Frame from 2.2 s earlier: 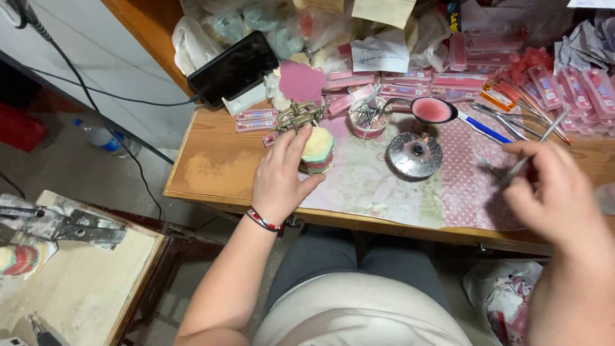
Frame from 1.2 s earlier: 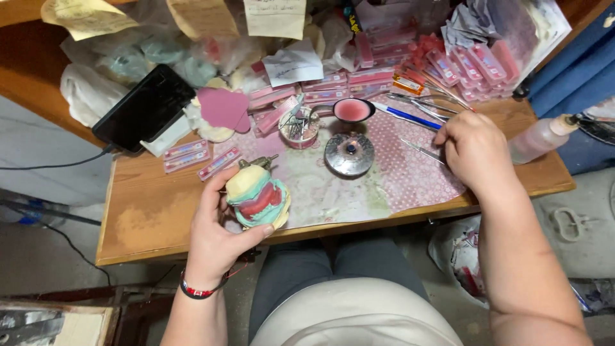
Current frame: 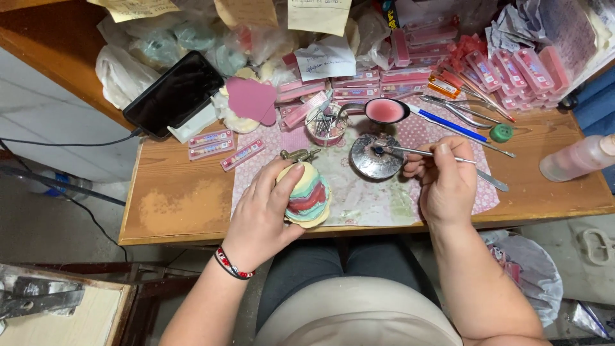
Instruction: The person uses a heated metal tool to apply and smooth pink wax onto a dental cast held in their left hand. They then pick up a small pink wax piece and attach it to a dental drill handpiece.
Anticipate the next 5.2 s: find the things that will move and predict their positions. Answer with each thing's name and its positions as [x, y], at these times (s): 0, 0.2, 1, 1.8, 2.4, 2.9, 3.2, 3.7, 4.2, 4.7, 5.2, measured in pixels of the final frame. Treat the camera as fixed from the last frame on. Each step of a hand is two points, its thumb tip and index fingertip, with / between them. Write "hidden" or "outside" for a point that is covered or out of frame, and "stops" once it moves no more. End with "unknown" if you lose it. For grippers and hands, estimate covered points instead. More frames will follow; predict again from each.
dental cast on articulator: [305, 193] [305, 190] [322, 187] [209, 209] [311, 181] [315, 180] [315, 182] [315, 185] [317, 185] [313, 184] [313, 189]
metal wax spatula: [428, 154] [430, 153] [420, 152] [311, 259] [428, 153] [422, 152] [441, 134] [439, 130] [435, 134] [425, 143] [391, 175]
left hand: [307, 220]/[301, 166] [304, 218]/[294, 159] [338, 223]/[303, 157] [246, 237]/[155, 192] [328, 210]/[285, 153] [329, 206]/[294, 156] [332, 208]/[297, 163] [333, 211]/[296, 167] [327, 211]/[294, 159] [325, 211]/[295, 161] [328, 215]/[294, 167]
right hand: [446, 143]/[438, 147] [449, 146]/[426, 147] [419, 150]/[415, 144] [309, 293]/[314, 281] [433, 149]/[423, 147] [434, 149]/[422, 147] [451, 128]/[442, 130] [444, 123]/[433, 125] [448, 130]/[433, 129] [436, 139]/[425, 140] [406, 167]/[395, 171]

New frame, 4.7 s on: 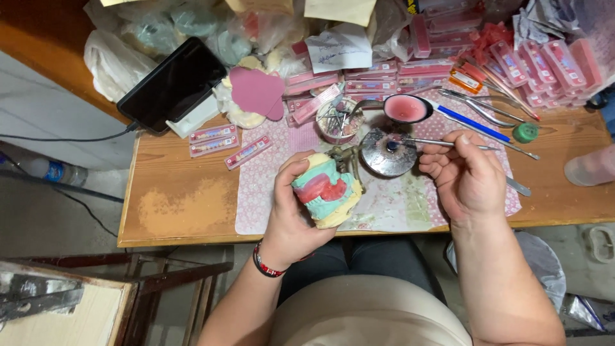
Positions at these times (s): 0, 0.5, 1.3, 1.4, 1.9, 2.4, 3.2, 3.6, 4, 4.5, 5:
dental cast on articulator: [327, 189] [328, 196] [332, 201] stops
metal wax spatula: [446, 143] [414, 182] [404, 202] [411, 200] [416, 189] [467, 124] [453, 137] [450, 142] [413, 187] [425, 178] [467, 144]
left hand: [339, 217]/[308, 165] [343, 223]/[309, 172] [350, 233]/[316, 176] [347, 231]/[316, 175] [353, 235]/[319, 177] [345, 227]/[314, 170] [345, 227]/[314, 172] [347, 225]/[315, 170] [348, 232]/[320, 177] [346, 231]/[320, 177] [346, 232]/[309, 174]
right hand: [459, 139]/[447, 139] [432, 174]/[419, 178] [414, 199]/[403, 201] [422, 196]/[410, 198] [422, 185]/[413, 188] [479, 116]/[464, 117] [467, 128]/[448, 131] [462, 136]/[446, 136] [424, 176]/[410, 183] [421, 174]/[413, 179] [475, 135]/[455, 138]

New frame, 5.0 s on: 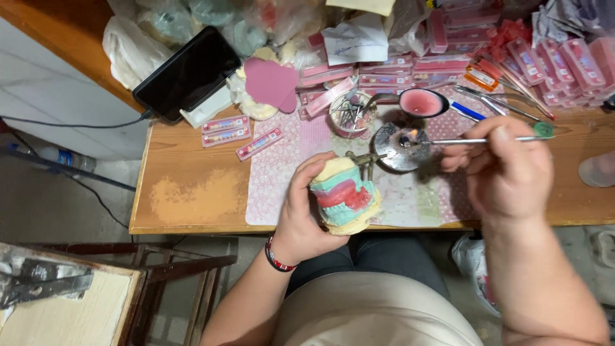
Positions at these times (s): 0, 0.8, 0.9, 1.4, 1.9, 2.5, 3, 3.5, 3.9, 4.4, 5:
dental cast on articulator: [345, 194] [359, 184] [359, 186] [356, 188] [358, 196] [360, 200] [362, 201] [363, 201] [361, 200] stops
metal wax spatula: [483, 140] [480, 128] [478, 127] [463, 138] [459, 150] [453, 188] [447, 192] [430, 197] [475, 159] [479, 129] [468, 140]
left hand: [358, 225]/[324, 166] [372, 216]/[345, 154] [370, 214]/[344, 155] [368, 214]/[343, 157] [370, 230]/[347, 163] [367, 237]/[353, 163] [366, 233]/[351, 165] [369, 235]/[355, 166] [368, 232]/[344, 171] [363, 231]/[340, 170] [360, 227]/[340, 169]
right hand: [493, 130]/[471, 134] [489, 123]/[471, 120] [489, 122]/[471, 118] [478, 131]/[459, 131] [479, 140]/[458, 143] [460, 190]/[439, 188] [462, 194]/[443, 191] [447, 201]/[420, 195] [488, 155]/[465, 154] [486, 124]/[474, 122] [481, 133]/[461, 133]

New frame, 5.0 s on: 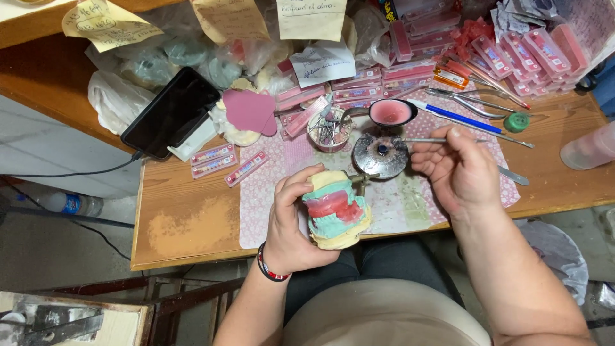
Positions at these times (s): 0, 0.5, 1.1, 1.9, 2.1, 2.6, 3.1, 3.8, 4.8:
dental cast on articulator: [336, 209] [333, 205] [330, 206] [327, 204] [327, 203] [327, 202] [330, 203] [343, 194] [343, 191]
metal wax spatula: [440, 140] [435, 146] [400, 187] [402, 219] [395, 224] [394, 194] [435, 149] [441, 132] [439, 146]
left hand: [343, 238]/[312, 187] [346, 237]/[301, 191] [348, 242]/[299, 189] [347, 237]/[296, 186] [347, 237]/[295, 185] [343, 235]/[294, 186] [342, 233]/[302, 182] [350, 232]/[327, 172] [351, 226]/[328, 170]
right hand: [451, 132]/[432, 135] [451, 138]/[436, 140] [410, 183]/[396, 183] [403, 223]/[392, 212] [397, 236]/[384, 218] [413, 192]/[389, 187] [455, 143]/[436, 147] [450, 126]/[440, 128] [452, 138]/[440, 140]

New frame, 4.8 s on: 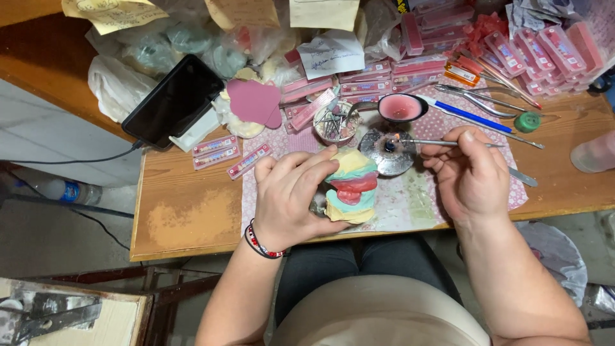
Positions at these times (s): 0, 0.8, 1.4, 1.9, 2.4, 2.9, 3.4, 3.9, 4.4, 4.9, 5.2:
dental cast on articulator: [350, 186] [354, 195] [354, 191] [354, 176] stops
metal wax spatula: [449, 143] [436, 184] [478, 139] [459, 123] [453, 124] [446, 142] [415, 188] [419, 207] [472, 127] [460, 129] [454, 132]
left hand: [357, 222]/[335, 165] [362, 241]/[342, 167] [362, 240]/[341, 164] [365, 223]/[340, 153] [362, 222]/[335, 155] [358, 216]/[337, 155] [358, 211]/[338, 154] [356, 213]/[338, 154] [359, 216]/[337, 156] stops
right hand: [463, 135]/[450, 136] [451, 182]/[436, 181] [490, 131]/[473, 131] [466, 116]/[454, 116] [471, 116]/[452, 117] [460, 133]/[444, 135] [425, 182]/[411, 185] [427, 211]/[411, 204] [487, 119]/[472, 120] [468, 120]/[454, 121] [473, 122]/[454, 127]

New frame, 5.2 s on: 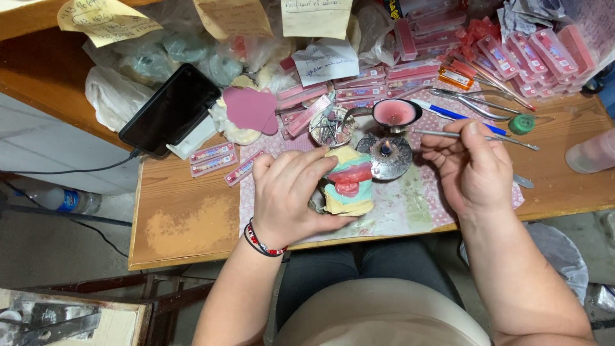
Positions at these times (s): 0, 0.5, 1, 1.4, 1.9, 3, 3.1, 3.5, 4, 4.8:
dental cast on articulator: [347, 182] [347, 183] [343, 182] [344, 183] [343, 196] [324, 201] [323, 199] [324, 199] [329, 208] [329, 206]
metal wax spatula: [450, 135] [442, 147] [423, 199] [469, 152] [414, 217] [386, 204] [386, 204] [389, 201] stops
left hand: [359, 221]/[333, 163] [357, 219]/[333, 162] [356, 219]/[332, 163] [355, 220]/[330, 164] [353, 233]/[317, 166] [303, 186]/[315, 154] [299, 180]/[315, 151] [298, 169]/[319, 147] [310, 198]/[327, 169] [304, 188]/[324, 161]
right hand: [469, 125]/[450, 130] [460, 138]/[443, 141] [433, 199]/[419, 198] [476, 145]/[466, 148] [369, 252]/[394, 211] [337, 238]/[378, 225] [337, 239]/[377, 224] [337, 243]/[380, 224] [343, 246]/[385, 221] [344, 250]/[384, 223]

